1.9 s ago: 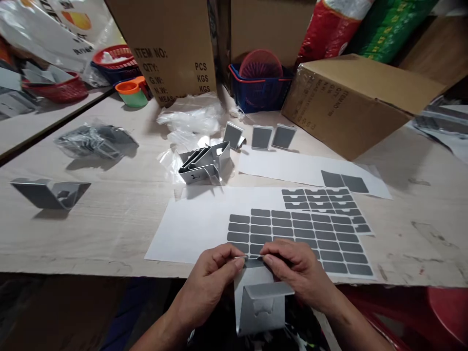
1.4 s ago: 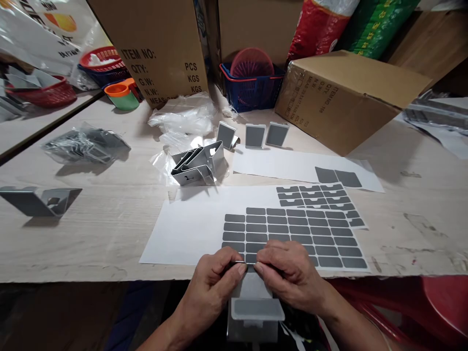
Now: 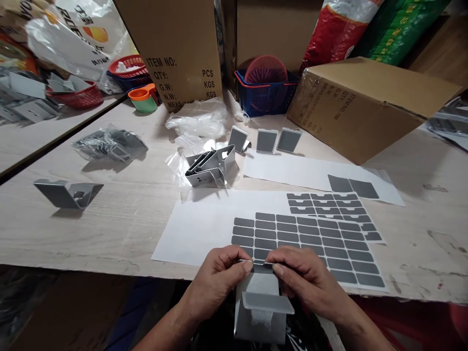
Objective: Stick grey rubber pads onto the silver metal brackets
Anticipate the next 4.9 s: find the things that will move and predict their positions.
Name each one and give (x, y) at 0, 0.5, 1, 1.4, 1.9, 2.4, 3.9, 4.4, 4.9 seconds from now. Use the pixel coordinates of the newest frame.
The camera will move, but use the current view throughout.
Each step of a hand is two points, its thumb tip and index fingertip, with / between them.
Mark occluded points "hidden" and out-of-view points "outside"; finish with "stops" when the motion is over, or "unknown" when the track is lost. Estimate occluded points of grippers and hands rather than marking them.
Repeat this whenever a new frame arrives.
silver metal bracket with grey pads: (262, 301) (260, 297) (260, 300) (251, 283) (243, 280) (261, 290) (255, 283) (247, 254) (255, 242)
left hand: (251, 264)/(252, 272) (246, 260)/(251, 266) (249, 263)/(252, 269) (240, 254)/(244, 255) (236, 250)/(239, 252) (249, 257)/(253, 263) (252, 253)/(252, 254) (224, 248)/(226, 230) (232, 259)/(239, 239)
right hand: (276, 267)/(267, 273) (275, 261)/(265, 269) (273, 266)/(266, 276) (281, 251)/(270, 252) (277, 252)/(265, 249) (273, 257)/(266, 267) (270, 254)/(268, 264) (281, 257)/(270, 247) (271, 262)/(268, 260)

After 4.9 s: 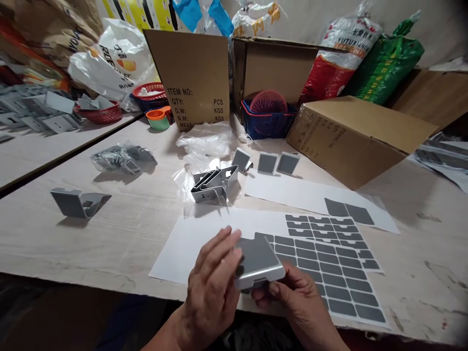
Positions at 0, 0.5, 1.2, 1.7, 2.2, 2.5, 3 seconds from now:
silver metal bracket with grey pads: (256, 263) (260, 241) (251, 276) (257, 265) (274, 225) (261, 224) (267, 174)
left hand: (232, 279)/(242, 258) (245, 263)/(255, 269) (235, 301)/(256, 289) (250, 296)/(265, 280) (258, 244)/(249, 212) (271, 230)/(253, 192) (276, 177)/(266, 157)
right hand: (271, 285)/(267, 283) (270, 278)/(262, 276) (291, 271)/(278, 259) (275, 313)/(278, 242) (298, 249)/(284, 208) (287, 236)/(274, 212) (295, 206)/(291, 208)

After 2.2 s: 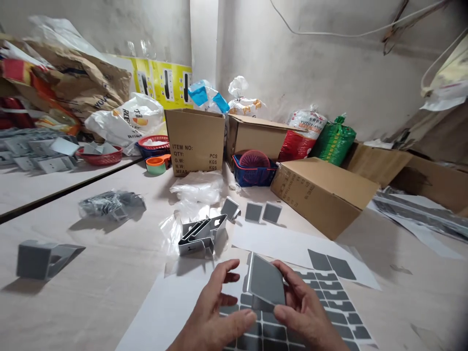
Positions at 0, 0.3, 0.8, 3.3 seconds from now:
silver metal bracket with grey pads: (263, 284) (251, 281) (257, 223) (253, 225)
white sheet of rectangular grey pads: (247, 317) (247, 317) (247, 317) (255, 309)
white sheet of notched grey pads: (329, 292) (329, 292) (329, 292) (294, 272)
left hand: (248, 307)/(239, 268) (260, 290)/(243, 246) (264, 228)/(256, 209) unknown
right hand: (285, 312)/(272, 264) (275, 296)/(262, 268) (283, 260)/(279, 262) (361, 305)/(354, 305)

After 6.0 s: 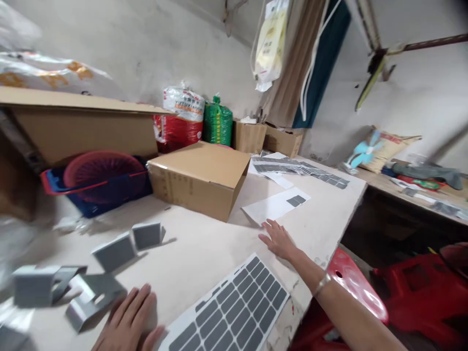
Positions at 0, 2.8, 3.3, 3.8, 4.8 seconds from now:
white sheet of rectangular grey pads: (216, 322) (281, 207) (266, 216) (268, 215) (262, 220)
right hand: (262, 238)/(262, 227) (262, 224)/(264, 212) (243, 242)/(245, 224) (249, 207)/(252, 203) (283, 197)/(287, 192)

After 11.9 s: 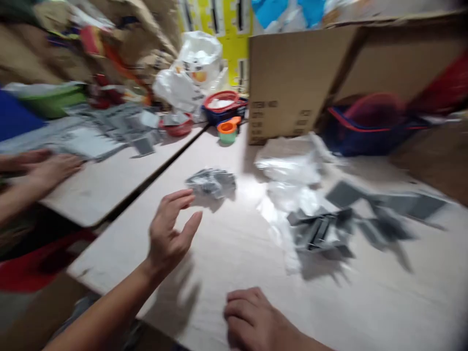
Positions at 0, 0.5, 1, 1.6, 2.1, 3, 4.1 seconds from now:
silver metal bracket with grey pads: (384, 230) (384, 230) (391, 220) (406, 233) (425, 241) outside outside
silver metal bracket with grey pads: (424, 207) (424, 207) (428, 203) (419, 207) outside outside outside
left hand: (202, 218)/(200, 202) (387, 328)/(402, 296) (450, 235)/(416, 224) (441, 250)/(433, 245) outside/(441, 239) unknown
right hand: (228, 349)/(228, 330) outside (441, 200)/(439, 182) (409, 197)/(397, 187) outside/(454, 211) outside outside

